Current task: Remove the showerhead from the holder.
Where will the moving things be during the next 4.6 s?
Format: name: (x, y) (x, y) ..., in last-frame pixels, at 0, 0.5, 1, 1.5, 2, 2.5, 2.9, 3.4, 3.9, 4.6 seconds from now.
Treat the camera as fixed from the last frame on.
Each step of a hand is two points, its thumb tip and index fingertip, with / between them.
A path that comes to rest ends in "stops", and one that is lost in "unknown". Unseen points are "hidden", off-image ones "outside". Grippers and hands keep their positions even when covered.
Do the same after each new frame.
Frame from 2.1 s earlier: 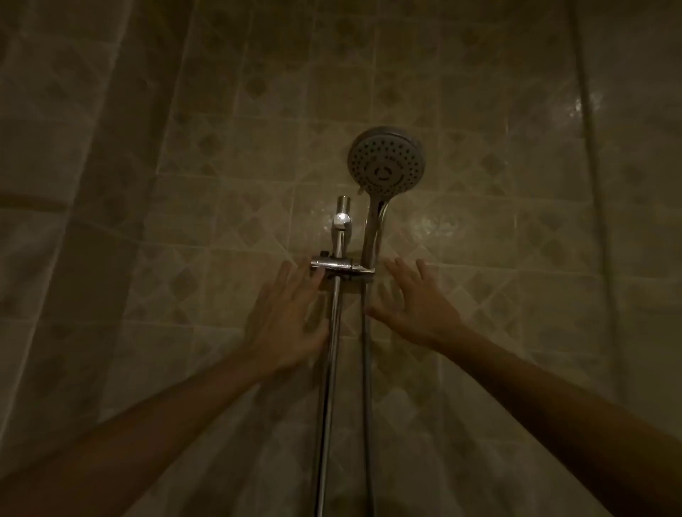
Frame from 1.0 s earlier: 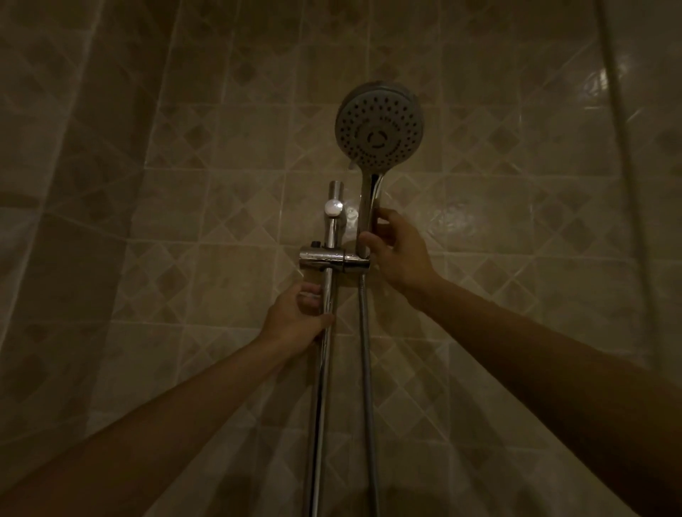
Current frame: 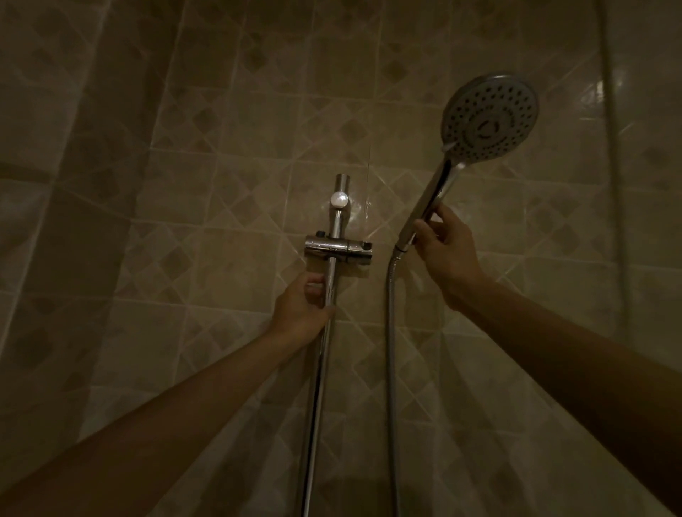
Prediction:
chrome handheld showerhead: (480, 138) (478, 183) (416, 286) (423, 431) (451, 464) (442, 459) (494, 470) (505, 482) (488, 464) (480, 464)
flexible metal shower hose: (391, 389) (385, 462) outside outside outside outside outside outside outside outside
left hand: (335, 308)/(330, 281) (360, 332)/(358, 308) (376, 438)/(361, 418) outside outside outside outside outside outside outside
right hand: (420, 224)/(415, 205) (417, 274)/(413, 252) (376, 386)/(367, 362) outside outside/(388, 516) outside outside outside outside/(460, 509) outside/(454, 492)

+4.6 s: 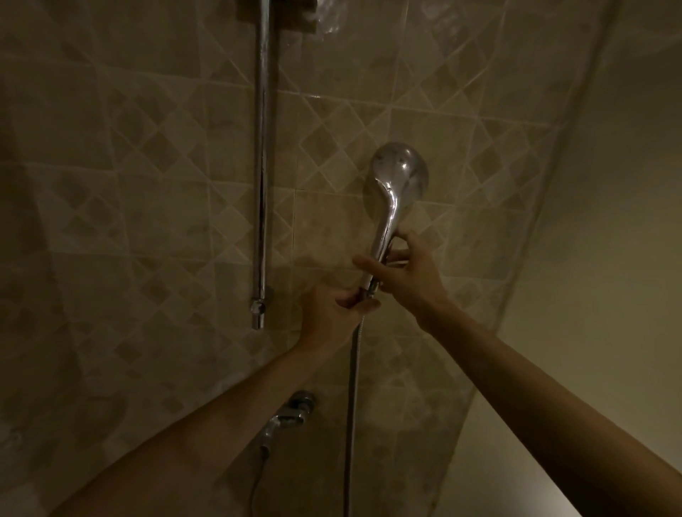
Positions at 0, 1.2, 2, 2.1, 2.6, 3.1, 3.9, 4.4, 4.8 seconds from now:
chrome handheld showerhead: (396, 189) (407, 194) (425, 193) (421, 190) (411, 193) (416, 207) (406, 200) (423, 198) (438, 188)
flexible metal shower hose: (351, 421) (344, 425) (354, 430) (354, 428) (353, 430) (347, 440) (352, 439) (355, 440) (358, 437)
left hand: (378, 302)/(376, 298) (375, 308)/(372, 310) (377, 309)/(376, 302) (376, 307)/(378, 301) (372, 309)/(374, 308) (371, 317)/(375, 310) (379, 316)/(382, 310) (378, 318)/(382, 309) (377, 322)/(373, 306)
right hand: (357, 255)/(380, 230) (359, 265)/(366, 253) (378, 266)/(376, 247) (376, 266)/(374, 245) (373, 272)/(369, 248) (363, 280)/(369, 259) (367, 275)/(388, 251) (386, 278)/(389, 243) (398, 267)/(405, 232)

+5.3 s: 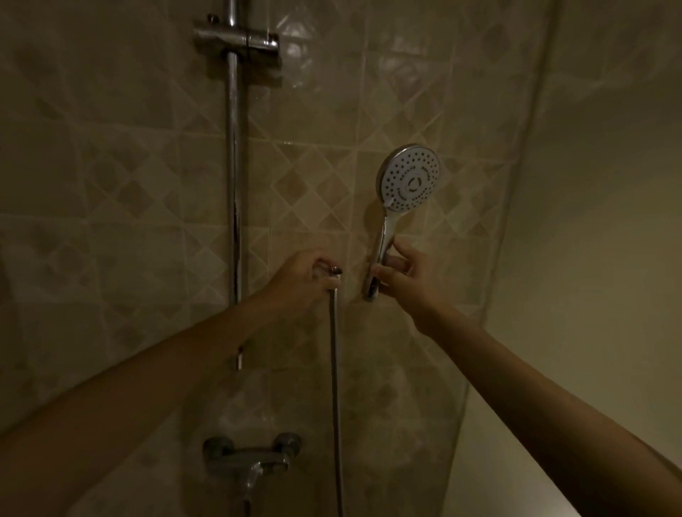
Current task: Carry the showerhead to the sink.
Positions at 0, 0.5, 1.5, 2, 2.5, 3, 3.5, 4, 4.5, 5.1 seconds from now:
chrome handheld showerhead: (405, 191) (396, 100) (352, 26) (351, 43) (353, 68) (346, 101) (318, 227) (311, 351) (367, 506) outside
flexible metal shower hose: (336, 403) (332, 299) (294, 189) (279, 199) (284, 230) stops
left hand: (338, 282)/(339, 268) (329, 170)/(330, 156) (273, 37)/(277, 15) (263, 45)/(278, 28) (268, 85)/(271, 29) (272, 180)/(281, 144) (302, 328)/(300, 293) (294, 462)/(292, 419) outside unknown
right hand: (375, 271)/(378, 235) (360, 185)/(368, 152) (332, 122)/(332, 88) (330, 137)/(328, 101) (336, 156)/(334, 119) (326, 183)/(336, 153) (296, 298)/(287, 281) (285, 429)/(281, 406) outside unknown

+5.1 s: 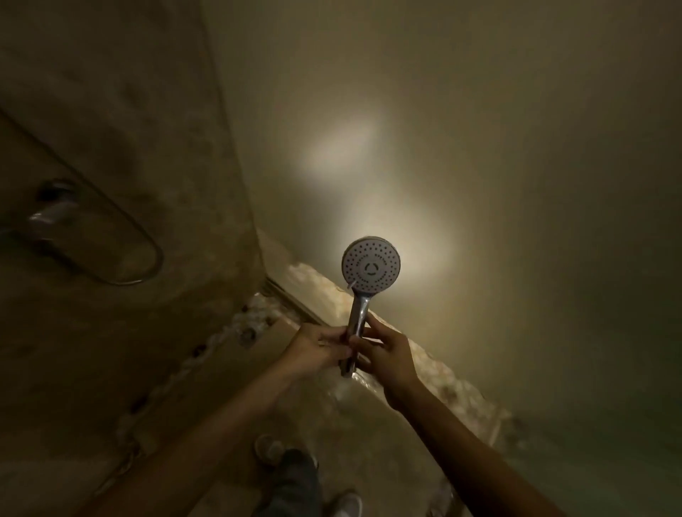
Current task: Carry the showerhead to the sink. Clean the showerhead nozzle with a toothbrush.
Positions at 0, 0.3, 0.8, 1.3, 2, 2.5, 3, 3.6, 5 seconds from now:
chrome handheld showerhead: (369, 276) (462, 332) (571, 464) outside outside outside hidden hidden hidden
left hand: (348, 352)/(358, 334) (424, 396)/(434, 376) (522, 494)/(538, 476) outside outside outside outside unknown
right hand: (351, 343)/(356, 312) (432, 395)/(440, 361) (509, 492)/(519, 469) outside outside outside outside unknown

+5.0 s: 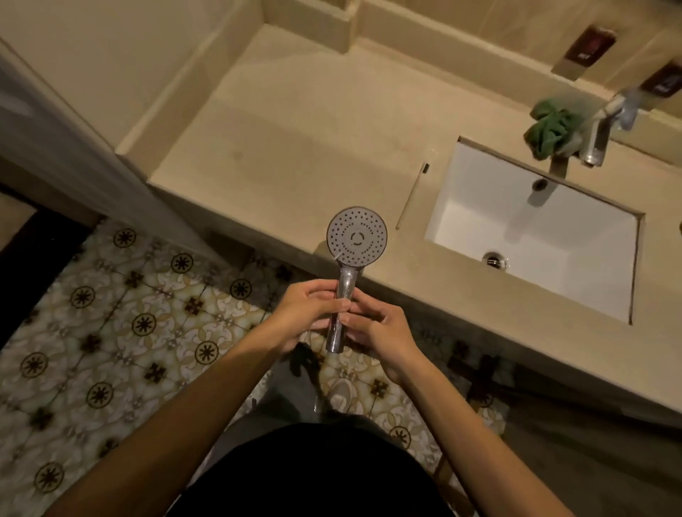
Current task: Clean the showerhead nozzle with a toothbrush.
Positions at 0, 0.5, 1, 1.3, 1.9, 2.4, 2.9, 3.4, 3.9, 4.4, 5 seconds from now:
chrome handheld showerhead: (355, 248) (367, 166) (370, 163) (370, 166) (383, 176) (382, 173) (382, 168) (381, 172) (376, 176) stops
white toothbrush with dark bristles: (411, 196) (411, 196) (420, 183) (421, 187) (407, 190) (425, 174) (425, 168) (405, 187) (404, 191) (397, 185) (413, 171)
left hand: (350, 305)/(346, 287) (359, 210)/(362, 206) (369, 203)/(369, 200) (374, 209)/(368, 199) (383, 219)/(381, 210) (372, 212)/(373, 203) (372, 207)/(373, 202) (368, 211)/(372, 199) (365, 213)/(367, 200) stops
right hand: (341, 320)/(342, 289) (363, 206)/(366, 198) (407, 186)/(421, 178) (426, 191)/(426, 185) (419, 202)/(413, 185) (436, 190)/(431, 172) (437, 183)/(431, 169) (416, 194)/(411, 184) (414, 197)/(408, 189) (409, 189)/(402, 186) (424, 179)/(416, 173)

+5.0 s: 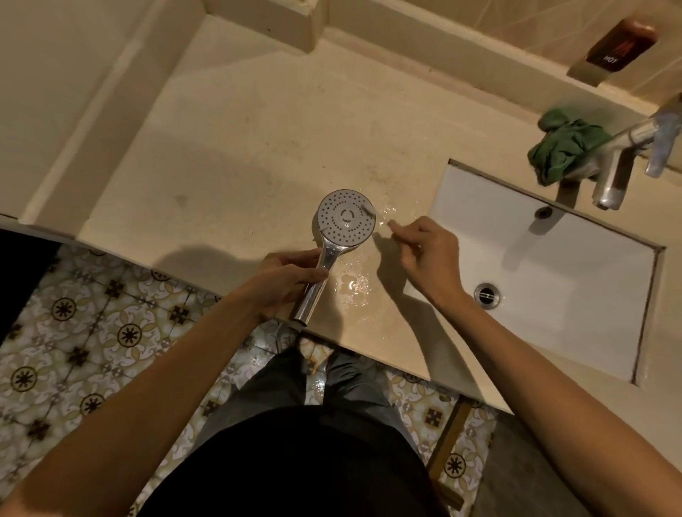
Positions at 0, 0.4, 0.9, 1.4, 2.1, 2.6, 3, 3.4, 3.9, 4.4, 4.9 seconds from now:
white toothbrush with dark bristles: (387, 223) (361, 247) (361, 243) (369, 222) (377, 209) (352, 232) (359, 233) (369, 224) (356, 244) (383, 214) (365, 225)
left hand: (324, 278)/(329, 256) (332, 277)/(340, 257) (331, 280)/(343, 259) (328, 281)/(336, 259) (331, 278)/(337, 255) (332, 279)/(340, 256) (333, 278)/(341, 257) (329, 279)/(338, 258) (330, 275)/(338, 252) (330, 277)/(337, 251) (333, 271)/(343, 245)
right hand: (398, 236)/(390, 226) (381, 249)/(370, 242) (380, 247)/(369, 237) (382, 232)/(372, 223) (382, 226)/(374, 217) (375, 239)/(362, 226) (377, 240)/(369, 229) (383, 240)/(372, 227) (374, 251)/(366, 241) (406, 235)/(389, 212) (378, 237)/(368, 225)

